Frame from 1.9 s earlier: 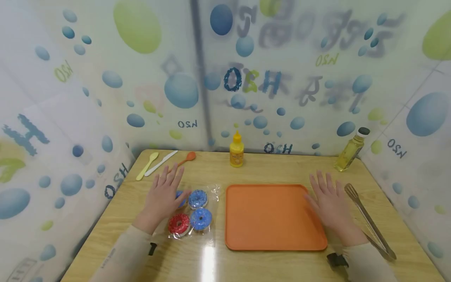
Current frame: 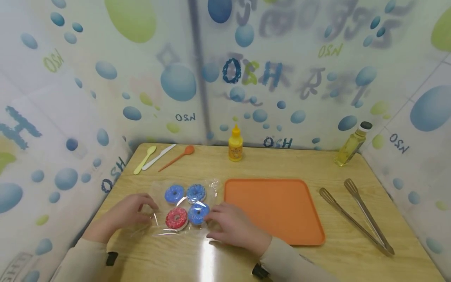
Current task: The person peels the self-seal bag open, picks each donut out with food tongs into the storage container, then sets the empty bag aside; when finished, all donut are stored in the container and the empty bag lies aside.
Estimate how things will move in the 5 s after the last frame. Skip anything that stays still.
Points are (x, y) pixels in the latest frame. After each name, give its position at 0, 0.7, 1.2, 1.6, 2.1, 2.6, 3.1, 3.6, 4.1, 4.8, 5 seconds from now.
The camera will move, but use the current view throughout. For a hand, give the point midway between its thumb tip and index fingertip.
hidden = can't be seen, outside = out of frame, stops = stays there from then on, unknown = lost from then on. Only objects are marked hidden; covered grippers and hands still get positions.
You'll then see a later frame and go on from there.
right hand: (202, 229) (201, 234) (201, 234) (202, 233) (203, 227) (211, 225) (207, 216) (200, 214) (201, 218) (208, 216) (210, 215)

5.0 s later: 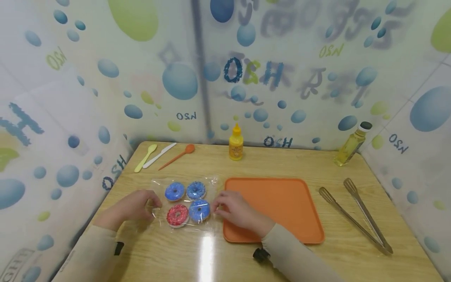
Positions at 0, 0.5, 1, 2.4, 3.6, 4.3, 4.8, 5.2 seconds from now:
right hand: (210, 213) (213, 205) (208, 199) (216, 202) (215, 192) (215, 194) (220, 195) (224, 195)

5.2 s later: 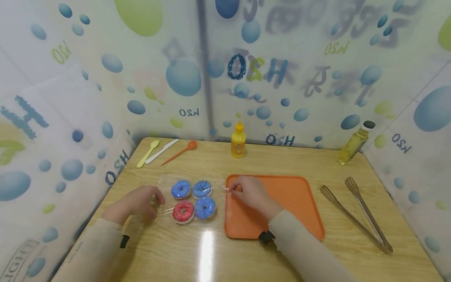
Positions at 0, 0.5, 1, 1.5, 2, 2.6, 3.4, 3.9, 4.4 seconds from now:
left hand: (155, 210) (155, 211) (155, 211) (155, 210) (155, 210) (161, 209) (192, 196) (195, 195) (193, 187)
right hand: (226, 192) (222, 188) (222, 190) (223, 188) (230, 188) (222, 194) (224, 202) stops

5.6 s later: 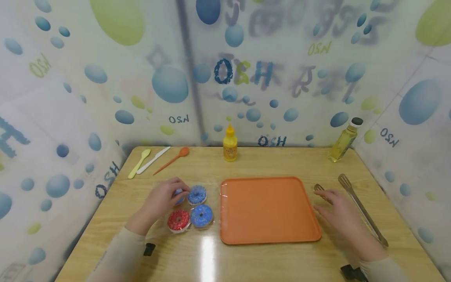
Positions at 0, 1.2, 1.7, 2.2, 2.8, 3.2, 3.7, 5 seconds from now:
metal food tongs: (357, 211) (353, 211) (342, 200) (310, 197) (263, 201) (245, 203) (234, 197) (235, 198)
right hand: (310, 199) (351, 211) (341, 203) (306, 199) (262, 206) (243, 206) (231, 199) (232, 200)

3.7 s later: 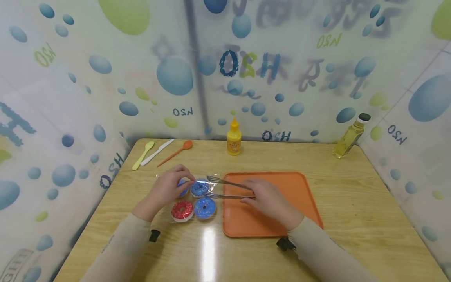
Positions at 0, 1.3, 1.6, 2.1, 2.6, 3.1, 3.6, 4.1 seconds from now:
metal food tongs: (238, 192) (239, 193) (249, 196) (276, 199) (306, 202) (320, 201) (322, 200) (289, 202)
blue donut with dark sprinkles: (201, 188) (203, 186) (211, 188) (238, 187) (268, 187) (282, 184) stops
right hand: (234, 193) (236, 194) (246, 197) (273, 201) (304, 205) (320, 204) (318, 202) (287, 204)

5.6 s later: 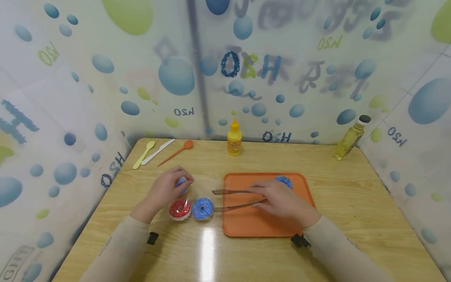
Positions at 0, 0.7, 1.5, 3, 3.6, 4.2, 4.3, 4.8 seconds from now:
metal food tongs: (246, 199) (239, 203) (253, 201) (287, 195) (274, 198) (250, 204) (246, 204) (240, 207)
blue donut with light sprinkles: (202, 208) (202, 209) (215, 201) (250, 184) stops
right hand: (245, 200) (237, 203) (251, 203) (284, 196) (274, 199) (248, 206) (245, 207) (238, 208)

